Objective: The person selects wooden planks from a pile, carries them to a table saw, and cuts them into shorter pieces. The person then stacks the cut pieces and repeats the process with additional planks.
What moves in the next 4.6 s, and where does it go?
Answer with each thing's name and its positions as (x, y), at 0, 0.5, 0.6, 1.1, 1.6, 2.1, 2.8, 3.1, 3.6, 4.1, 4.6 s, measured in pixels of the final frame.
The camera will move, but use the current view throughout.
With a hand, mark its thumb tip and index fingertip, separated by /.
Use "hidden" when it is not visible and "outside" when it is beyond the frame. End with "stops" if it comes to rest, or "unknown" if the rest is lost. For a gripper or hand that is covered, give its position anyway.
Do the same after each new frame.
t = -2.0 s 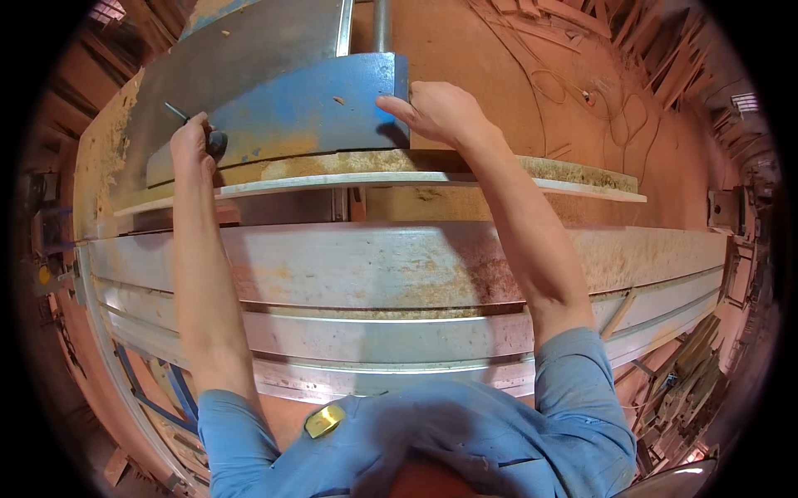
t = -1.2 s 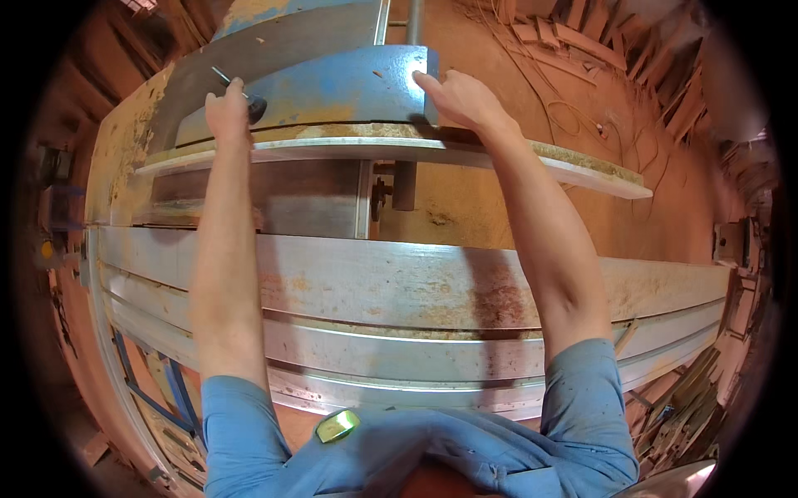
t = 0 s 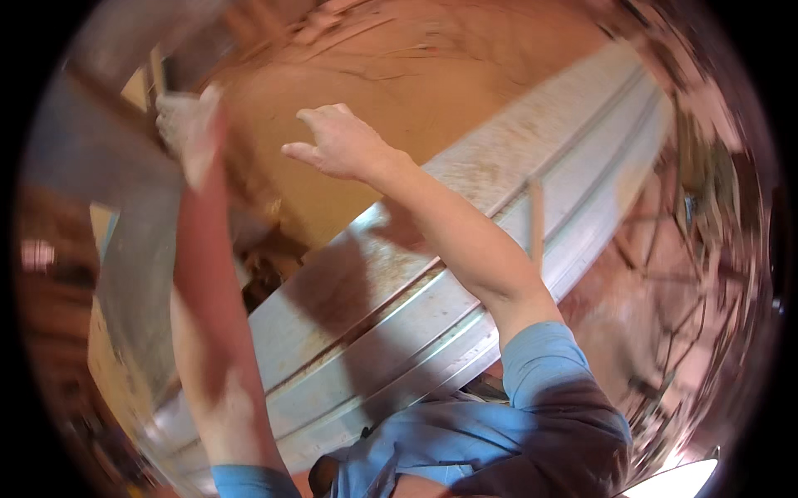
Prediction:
blue and aluminium rip fence: (135, 124) (205, 166) stops
notched wooden push stick: (536, 227) (538, 261) (534, 260) (548, 235) (472, 248) (382, 398) (515, 243) (559, 184) (567, 176) (585, 210) (584, 282)
air blow gun with yellow hose: hidden hidden hidden hidden hidden (686, 205) (686, 205) (686, 205) (686, 205) (688, 198) (666, 220)
left hand: (207, 92)/(166, 106) (368, 179)/(356, 152) (409, 278)/(400, 263) (371, 450)/(380, 447) (396, 453)/(393, 448) (431, 439)/(418, 417) (529, 309)/(518, 304) (578, 238)/(568, 234) (584, 229)/(575, 216) (594, 266)/(586, 251) (603, 335)/(596, 324)
right hand: (292, 154)/(309, 118) (536, 281)/(551, 255) (533, 280)/(545, 255) (548, 241)/(552, 237) (491, 258)/(497, 264) (434, 428)/(431, 410) (635, 243)/(632, 244) (664, 241)/(669, 239) (669, 235)/(670, 236) (679, 220)/(675, 216) (656, 247)/(654, 234)

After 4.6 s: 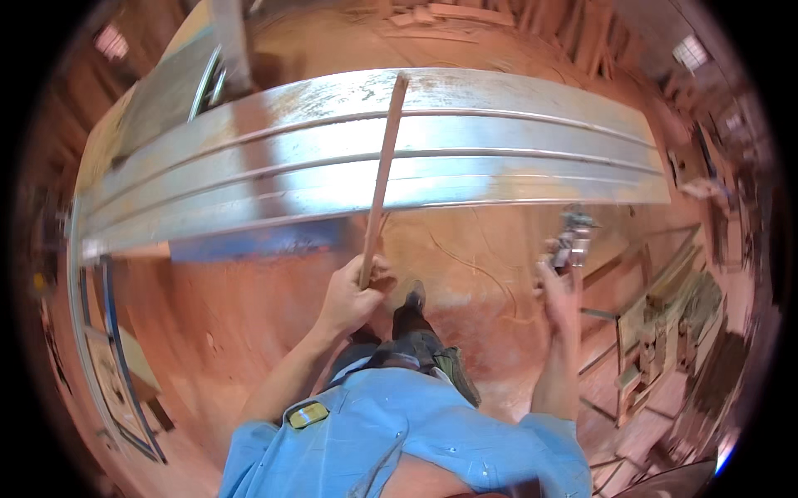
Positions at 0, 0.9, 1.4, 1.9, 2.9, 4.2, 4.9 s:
notched wooden push stick: (383, 181) (353, 164) (247, 342) (275, 372) (200, 386) (114, 373) (116, 374)
air blow gun with yellow hose: (571, 243) (415, 256) (504, 139) (333, 121) (143, 192) (95, 208) (79, 229)
sliding saw table with crosscut fence: (343, 143) (343, 143) (343, 143) (343, 143) (343, 143) (343, 143) (125, 198)
left hand: (386, 279)/(387, 259) (370, 243)/(375, 239) (273, 361)/(277, 359) (285, 410)/(287, 411) (214, 400)/(218, 402) (117, 367)/(112, 370) (125, 312)/(121, 305)
right hand: (541, 265)/(545, 249) (415, 261)/(404, 256) (499, 125)/(494, 148) (322, 107)/(328, 123) (147, 183)/(149, 191) (97, 199)/(100, 204) (85, 223)/(88, 228)

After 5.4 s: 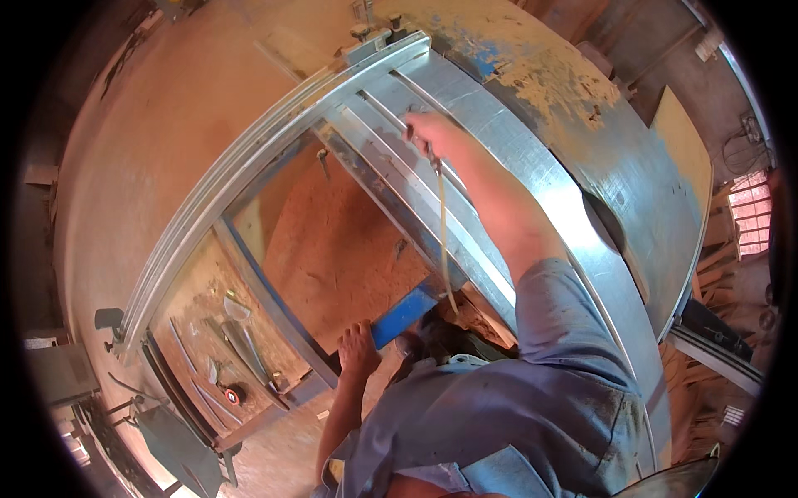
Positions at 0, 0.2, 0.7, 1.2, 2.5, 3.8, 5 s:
air blow gun with yellow hose: (418, 132) (413, 149) (478, 102) (370, 97) (528, 184) (566, 163) (612, 368)
sliding saw table with crosscut fence: (549, 255) (548, 254) (563, 258) (532, 240) (559, 287) (558, 284) (569, 304)
left hand: (372, 346)/(366, 326) (379, 346)/(367, 323) (372, 346)/(368, 320) (382, 352)/(365, 320) (383, 345)/(362, 313) (382, 345)/(362, 314) (376, 335)/(358, 305)
right hand: (406, 117)/(408, 133) (393, 147)/(396, 166) (475, 86)/(465, 98) (348, 84)/(350, 95) (532, 174)/(523, 180) (577, 153)/(569, 155) (616, 360)/(606, 368)

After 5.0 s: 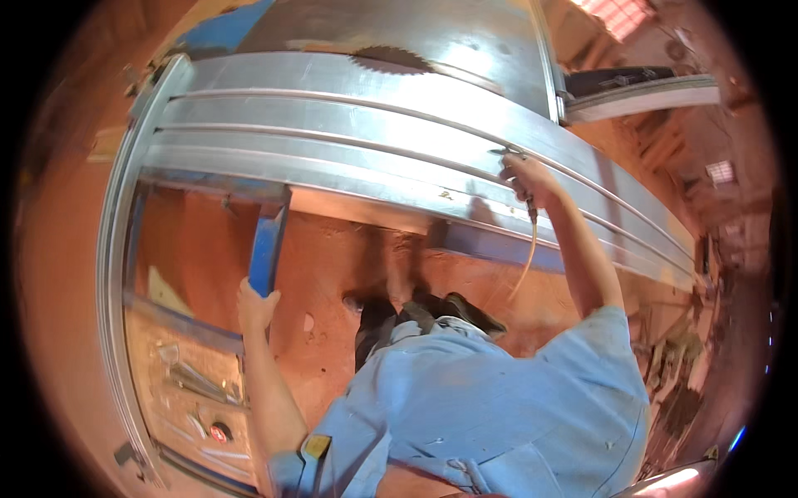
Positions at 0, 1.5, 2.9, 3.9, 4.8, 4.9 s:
air blow gun with yellow hose: (517, 168) (319, 205) (359, 134) outside (160, 90) (162, 88)
sliding saw table with crosscut fence: (430, 149) (448, 166) (426, 149) (339, 138) (227, 138) (227, 138)
left hand: (277, 293)/(249, 278) (284, 292)/(261, 287) (298, 298)/(270, 296) (293, 300)/(272, 293) (233, 282)/(227, 275) (161, 263)/(149, 256)
right hand: (513, 158)/(511, 173) (303, 212)/(313, 228) (344, 126)/(349, 148) outside (149, 95)/(157, 97) (151, 93)/(156, 96)

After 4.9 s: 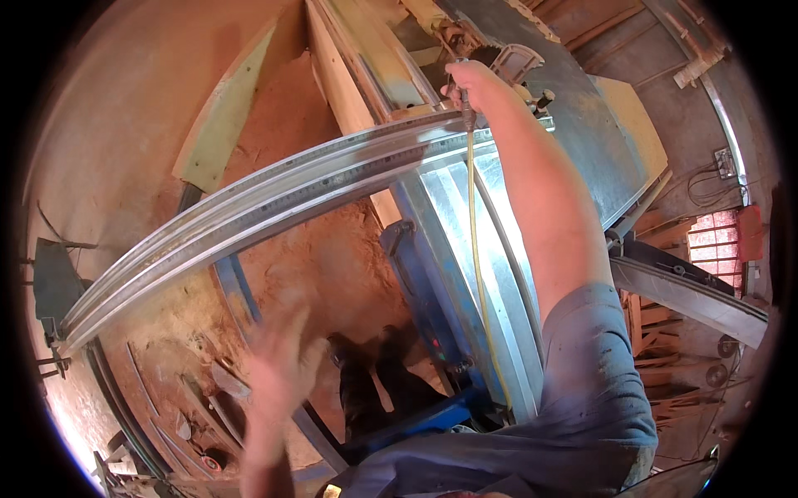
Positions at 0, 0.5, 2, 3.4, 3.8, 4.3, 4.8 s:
air blow gun with yellow hose: (459, 85) (453, 91) (432, 74) hidden hidden (579, 210) (607, 339)
sliding saw table with crosscut fence: (505, 305) (494, 282) (488, 264) (493, 243) (523, 252) (550, 309) (543, 334)
left hand: (315, 348)/(298, 316) (237, 196)/(219, 174) (232, 194)/(218, 176) (232, 167)/(216, 161) (233, 161)/(215, 159) stops
right hand: (444, 72)/(442, 81) (444, 76)/(441, 83) (434, 56)/(427, 63) (404, 45)/(396, 52) (401, 38)/(405, 55) (570, 195)/(568, 214) (604, 333)/(599, 340)

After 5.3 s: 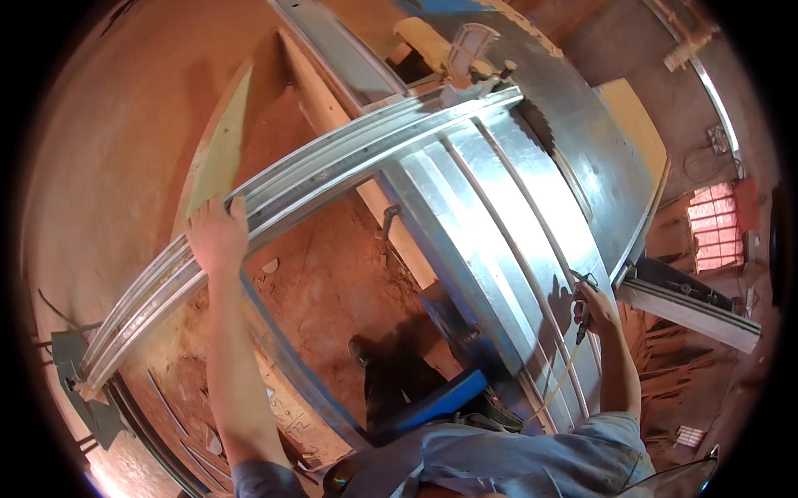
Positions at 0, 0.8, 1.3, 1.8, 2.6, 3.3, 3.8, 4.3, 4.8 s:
air blow gun with yellow hose: (583, 294) (604, 359) (600, 373) (606, 353) (454, 23) (465, 24) (450, 19) (506, 81) (620, 283)
sliding saw table with crosscut fence: (530, 311) (552, 322) (558, 337) (554, 325) (485, 259) (481, 257) (494, 268) (538, 312) (551, 329)
right hand: (582, 280)/(575, 291) (599, 356)/(595, 363) (593, 373)/(591, 376) (603, 347)/(592, 348) (444, 10)/(440, 25) (454, 24)/(463, 34) (439, 9)/(452, 28) (506, 83)/(516, 97) (623, 271)/(612, 280)

